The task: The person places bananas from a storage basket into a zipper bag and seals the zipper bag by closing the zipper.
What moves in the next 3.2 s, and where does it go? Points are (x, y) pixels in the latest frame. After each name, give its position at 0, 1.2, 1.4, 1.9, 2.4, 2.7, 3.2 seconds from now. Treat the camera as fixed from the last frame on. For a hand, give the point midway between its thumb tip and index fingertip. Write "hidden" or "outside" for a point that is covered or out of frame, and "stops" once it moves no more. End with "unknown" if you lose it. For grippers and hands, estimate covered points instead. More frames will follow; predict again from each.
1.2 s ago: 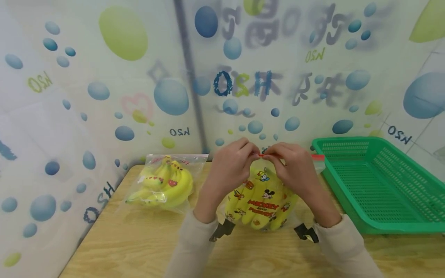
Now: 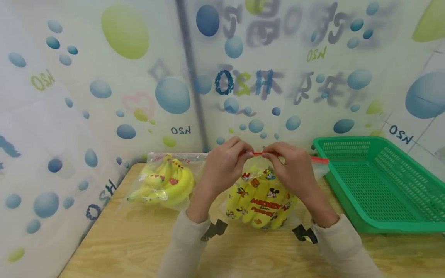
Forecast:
Mickey-print zipper bag of bananas: (263, 193) (260, 192) (258, 192) (251, 192) (248, 191) (246, 190) hidden
left hand: (248, 154) (230, 155) (227, 152) (219, 147) (211, 145) (207, 144) unknown
right hand: (259, 155) (261, 155) (258, 156) (272, 157) (280, 163) (268, 176) unknown

